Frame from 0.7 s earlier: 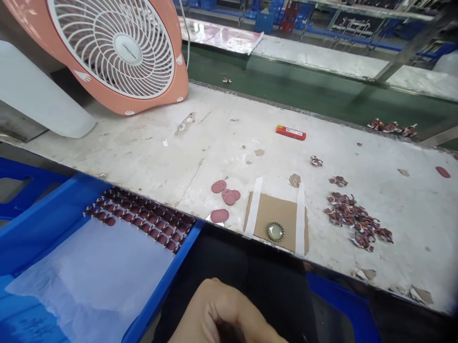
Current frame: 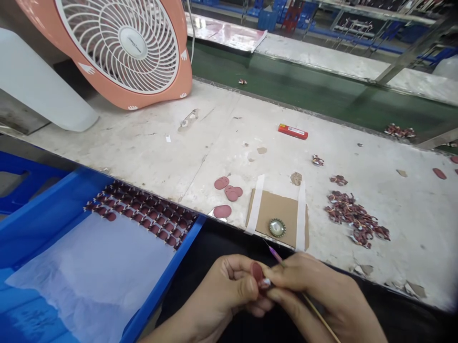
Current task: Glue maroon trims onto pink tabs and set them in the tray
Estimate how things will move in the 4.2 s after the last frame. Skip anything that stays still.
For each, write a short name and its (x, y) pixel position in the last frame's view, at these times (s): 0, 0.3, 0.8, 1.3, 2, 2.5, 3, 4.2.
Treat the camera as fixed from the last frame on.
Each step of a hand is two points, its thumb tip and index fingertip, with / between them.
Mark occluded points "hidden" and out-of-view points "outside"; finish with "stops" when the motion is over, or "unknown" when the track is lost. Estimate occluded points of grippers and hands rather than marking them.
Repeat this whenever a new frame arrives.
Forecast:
wooden glue applicator with purple tip: hidden (304, 291) (309, 295) (312, 297) (286, 277) (288, 259) (288, 247) (299, 268)
pink oval tab: (258, 274) (256, 268) (261, 265) (266, 268) (242, 243) (118, 229) (107, 224) (103, 215)
maroon and white trim: (265, 283) (262, 270) (267, 264) (272, 267) (244, 246) (124, 226) (102, 224) (98, 213)
pink oval tab: (223, 212) (223, 212) (223, 212) (223, 212) (223, 212) (223, 212) (223, 212) (221, 231)
left hand: (264, 290)/(267, 287) (259, 268)/(263, 275) (258, 263)/(261, 272) (259, 261)/(263, 271) (233, 247)/(238, 238) (133, 229)/(132, 228) (112, 225)/(107, 223) (214, 231)/(227, 222)

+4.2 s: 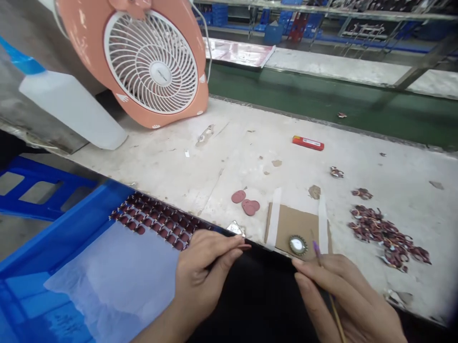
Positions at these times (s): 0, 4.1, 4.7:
wooden glue applicator with purple tip: (329, 293) (403, 317) (399, 318)
pink oval tab: (243, 247) (290, 269) (293, 269)
left hand: (235, 246)/(249, 238) (297, 277)/(291, 256) (301, 279)/(295, 257)
right hand: (302, 273)/(294, 262) (360, 285)/(329, 272) (391, 316)/(335, 288)

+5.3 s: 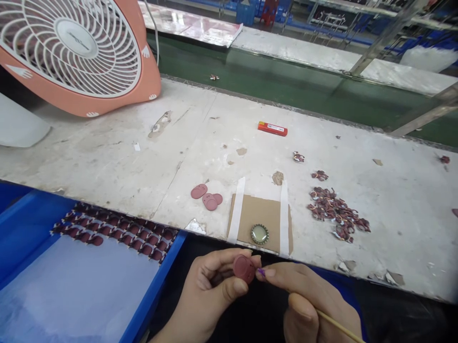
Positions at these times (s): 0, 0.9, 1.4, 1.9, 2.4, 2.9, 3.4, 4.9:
wooden glue applicator with purple tip: (315, 310) (413, 272) (448, 314) (381, 329) (334, 327) (322, 322) (315, 321) (303, 325)
pink oval tab: (244, 270) hidden hidden hidden (264, 309) (262, 300) (257, 295) (254, 297)
maroon and white trim: hidden hidden (375, 251) (337, 312) (282, 302) (274, 302) (268, 298) (264, 313)
right hand: (290, 302)/(265, 279) (381, 225)/(380, 214) (382, 251)/(378, 252) (333, 314)/(333, 301) (286, 309)/(278, 301) (275, 305)/(269, 304) (273, 304)/(266, 306) (275, 315)/(265, 312)

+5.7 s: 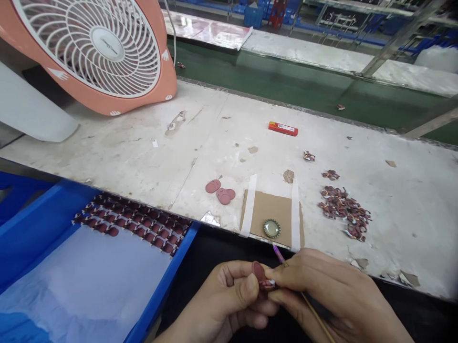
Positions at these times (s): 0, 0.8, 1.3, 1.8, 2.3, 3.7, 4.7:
wooden glue applicator with purple tip: (303, 295) (294, 288) (301, 286) (276, 281) (261, 274) (309, 258) (338, 274)
pink oval tab: (259, 274) (247, 272) (232, 267) (238, 247) (152, 236) (123, 235) (123, 235)
maroon and white trim: (268, 284) (258, 281) (240, 279) (239, 255) (158, 238) (118, 233) (118, 233)
pink oval tab: (223, 196) (223, 196) (223, 196) (223, 196) (223, 196) (224, 198) (236, 247)
left hand: (266, 276)/(272, 284) (252, 282)/(256, 273) (233, 275)/(240, 257) (223, 247)/(230, 241) (140, 241)/(142, 242) (218, 228)/(215, 201) (239, 241)/(237, 236)
right hand: (278, 285)/(271, 291) (271, 298)/(264, 269) (274, 286)/(262, 269) (246, 260)/(238, 256) (235, 262)/(226, 258) (288, 240)/(282, 241) (303, 251)/(294, 224)

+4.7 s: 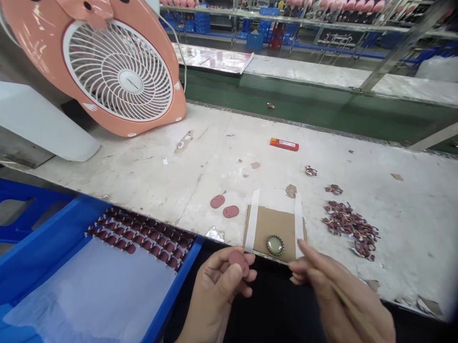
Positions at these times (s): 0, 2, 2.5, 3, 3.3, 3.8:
wooden glue applicator with purple tip: (340, 295) (359, 290) (346, 302) (334, 313) (361, 285) (338, 311)
pink oval tab: (239, 263) (254, 270) (260, 278) (258, 276) (255, 271) (259, 277)
left hand: (242, 257)/(241, 252) (257, 271)/(260, 260) (267, 281)/(266, 265) (262, 278)/(263, 264) (259, 272)/(261, 258) (267, 282)/(265, 266)
right hand: (305, 269)/(295, 242) (308, 264)/(291, 261) unknown

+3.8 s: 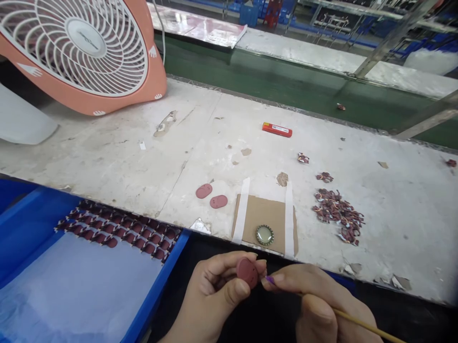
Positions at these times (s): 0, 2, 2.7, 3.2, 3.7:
wooden glue applicator with purple tip: (333, 311) (424, 309) outside outside outside
pink oval tab: (247, 273) hidden hidden (271, 325) (262, 310)
maroon and white trim: hidden (380, 242) (383, 281) (297, 315) (276, 312)
right hand: (311, 299)/(277, 286) (385, 251)/(380, 248) (401, 304)/(365, 266) (300, 321)/(297, 310) (283, 318)/(268, 312)

